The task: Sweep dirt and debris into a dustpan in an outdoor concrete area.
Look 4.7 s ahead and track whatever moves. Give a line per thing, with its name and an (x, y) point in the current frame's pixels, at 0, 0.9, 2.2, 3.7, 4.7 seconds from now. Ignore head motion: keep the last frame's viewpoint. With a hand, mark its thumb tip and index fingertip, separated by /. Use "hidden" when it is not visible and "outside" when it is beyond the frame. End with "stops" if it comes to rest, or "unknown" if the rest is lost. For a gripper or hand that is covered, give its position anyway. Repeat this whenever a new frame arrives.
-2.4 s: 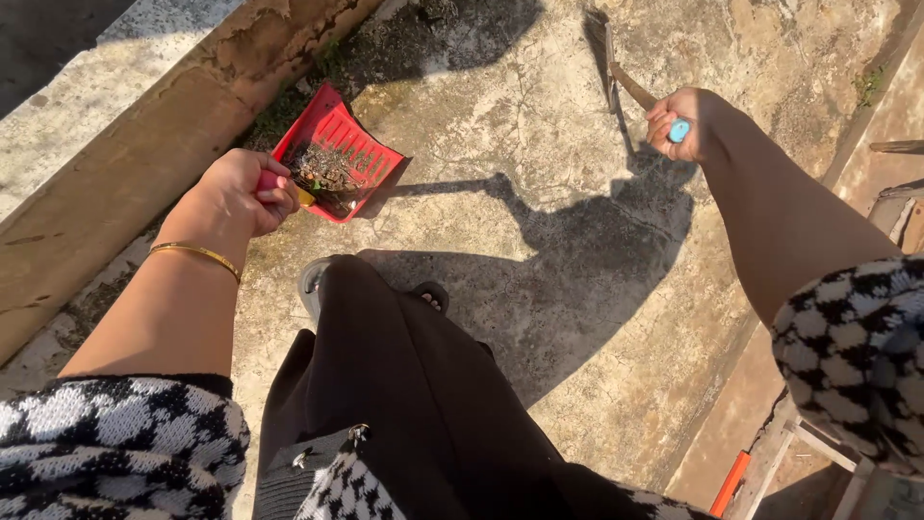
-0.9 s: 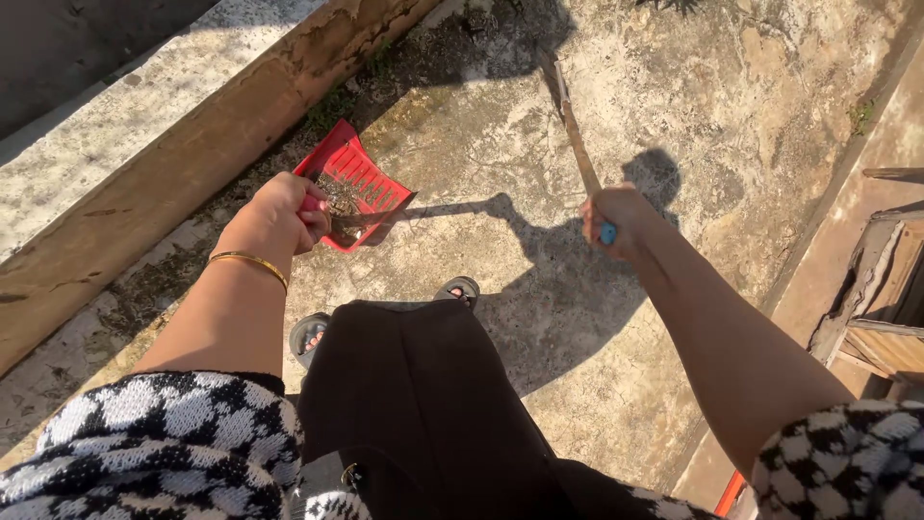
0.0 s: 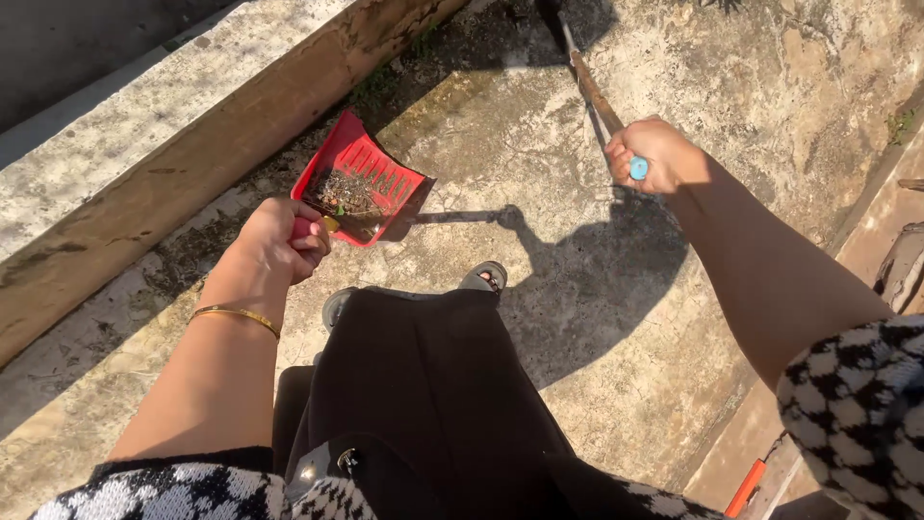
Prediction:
red long-handled dustpan: (355, 185) (275, 216) (292, 248) (325, 295) (454, 256)
wooden broom with blue tip: (596, 98) (483, 167) (406, 345) (458, 330) (600, 426)
left hand: (312, 214)/(302, 220) (197, 238)/(204, 248) (245, 262)/(235, 263) (303, 282)/(297, 281) (417, 290)/(408, 291)
right hand: (607, 147)/(612, 146) (512, 262)/(518, 230) (473, 503)/(481, 450) (443, 399)/(455, 392) (652, 483)/(623, 458)

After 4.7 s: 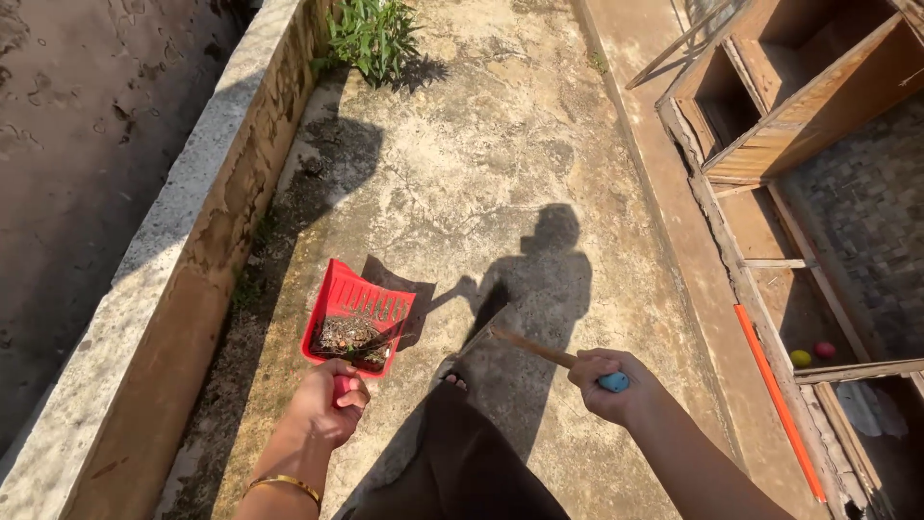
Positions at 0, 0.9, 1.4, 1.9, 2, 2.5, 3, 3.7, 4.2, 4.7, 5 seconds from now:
red long-handled dustpan: (357, 325) (495, 42) outside outside outside outside outside outside outside outside outside
wooden broom with blue tip: (534, 348) (605, 183) (592, 107) (604, 34) (610, 13) outside outside outside outside outside outside
left hand: (350, 367)/(344, 371) (472, 64)/(476, 65) outside outside outside outside outside outside outside outside outside
right hand: (587, 350)/(566, 356) (649, 171)/(646, 173) (635, 102)/(636, 101) (636, 24)/(631, 25) (637, 8)/(626, 12) outside outside outside outside outside outside

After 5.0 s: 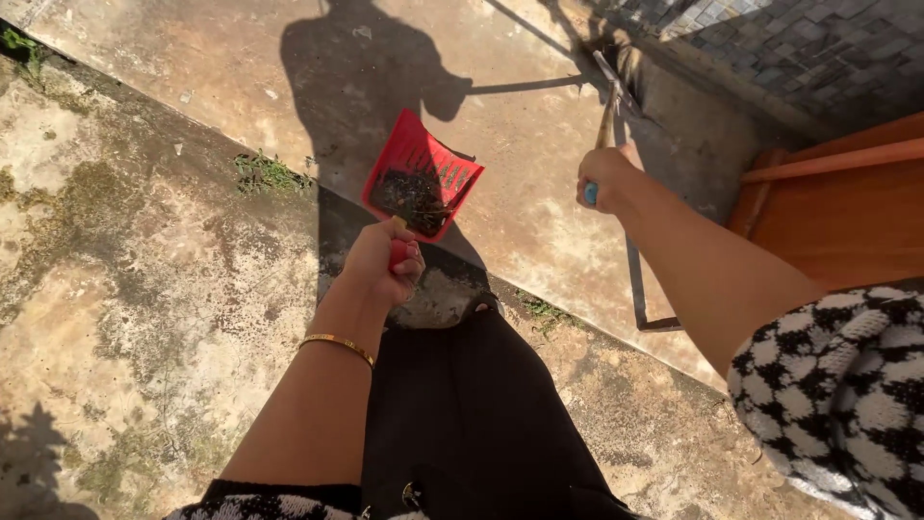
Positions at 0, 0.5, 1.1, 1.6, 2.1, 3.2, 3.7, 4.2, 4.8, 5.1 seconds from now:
red long-handled dustpan: (419, 182) (356, 235) (259, 255) (230, 270) (220, 275) (188, 224) (179, 191) (171, 188) (119, 184) (111, 195)
wooden broom with blue tip: (608, 123) (625, 177) (511, 277) (362, 325) (333, 276) (450, 40) (418, 33) outside (264, 20) (298, 14)
left hand: (411, 231)/(400, 235) (338, 288)/(331, 289) (232, 308)/(226, 307) (215, 314)/(204, 312) (198, 313)/(183, 317) (126, 304)/(150, 303) (139, 260)/(149, 263) (124, 258)/(137, 261) (71, 260)/(89, 264) (70, 263)/(82, 266)
right hand: (586, 171)/(595, 164) (613, 239)/(621, 234) (512, 368)/(534, 352) (334, 418)/(369, 395) (364, 397)/(398, 357) (492, 79)/(500, 73) (448, 86)/(455, 75) (397, 39)/(401, 28) (308, 82)/(316, 50) (365, 87)/(378, 59)

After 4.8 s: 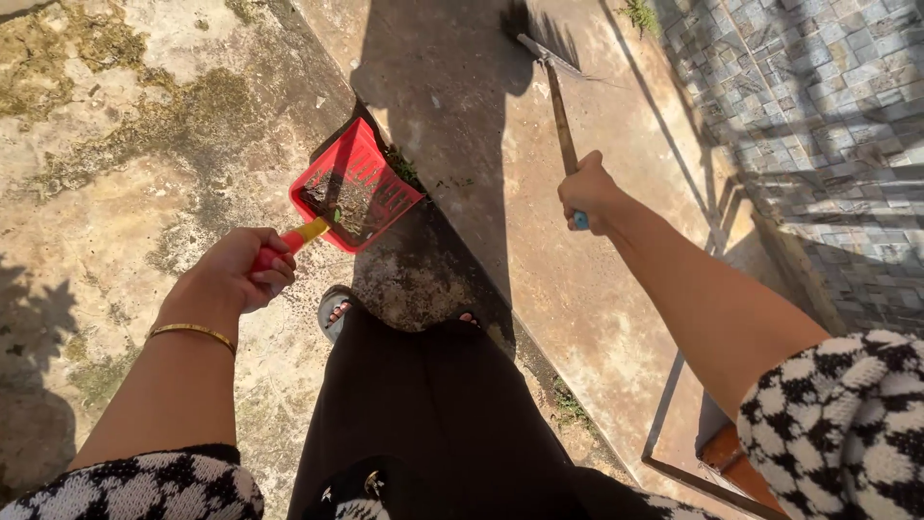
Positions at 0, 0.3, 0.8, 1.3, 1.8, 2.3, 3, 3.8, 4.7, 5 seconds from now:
red long-handled dustpan: (352, 189) (340, 196) (338, 198) (334, 201) (319, 200) (300, 197) (271, 160) outside outside outside
wooden broom with blue tip: (562, 123) (614, 154) (511, 263) (479, 268) (530, 150) (399, 247) (425, 116) (650, 16) outside outside
left hand: (284, 245)/(289, 249) (280, 245)/(282, 247) (292, 243)/(288, 243) (304, 235)/(295, 234) (281, 229)/(281, 230) (271, 225)/(259, 226) (231, 173)/(205, 173) (207, 13)/(213, 25) outside outside
right hand: (569, 194)/(586, 167) (645, 251)/(661, 227) (530, 366)/(549, 335) (482, 380)/(502, 347) (543, 228)/(561, 210) (436, 360)/(451, 323) (433, 187)/(453, 165) (651, 47)/(666, 43) (508, 5)/outside outside

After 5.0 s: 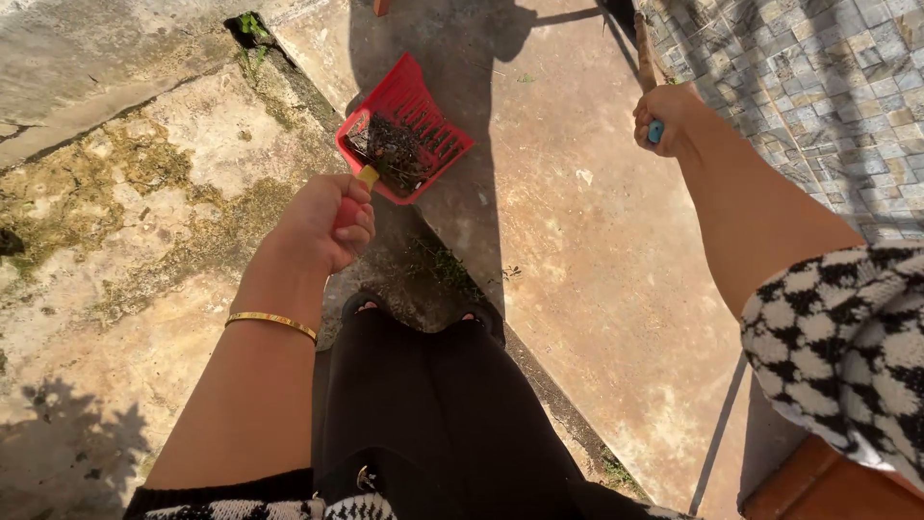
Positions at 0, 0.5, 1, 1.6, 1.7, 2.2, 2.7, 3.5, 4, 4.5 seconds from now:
red long-handled dustpan: (400, 136) (332, 174) (293, 214) (266, 219) (262, 226) (276, 233) (291, 208) (260, 217) (239, 200) (235, 214)
wooden broom with blue tip: (645, 61) (576, 127) (495, 133) (421, 124) (418, 165) (615, 139) (469, 248) (341, 275) (312, 193) (314, 238)
left hand: (363, 197)/(356, 195) (285, 253)/(285, 249) (254, 283)/(256, 280) (214, 296)/(221, 292) (209, 298)/(216, 295) (218, 280)/(231, 278) (237, 228)/(240, 231) (206, 231)/(201, 237) (184, 191)/(159, 198) (191, 222)/(174, 227)
right hand: (632, 117)/(646, 114) (594, 213)/(613, 188) (512, 214)/(529, 186) (450, 215)/(458, 186) (450, 246)/(456, 217) (625, 179)/(635, 178) (507, 357)/(516, 323) (407, 388)/(415, 342) (358, 283)/(363, 246) (373, 335)/(384, 296)

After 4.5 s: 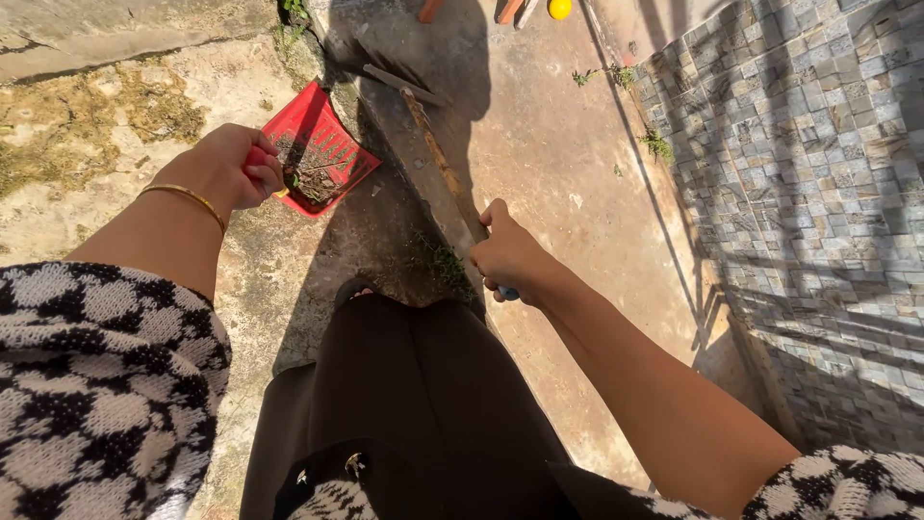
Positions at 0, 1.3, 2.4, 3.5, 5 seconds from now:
red long-handled dustpan: (316, 153) (204, 372) (91, 374) outside outside
wooden broom with blue tip: (442, 166) (496, 515) outside (151, 397) (117, 253)
left hand: (274, 151)/(257, 153) (133, 406)/(126, 404) (31, 405)/(11, 406) outside outside
right hand: (481, 261)/(489, 230) outside outside (164, 515)/(213, 464) (158, 293)/(164, 281)

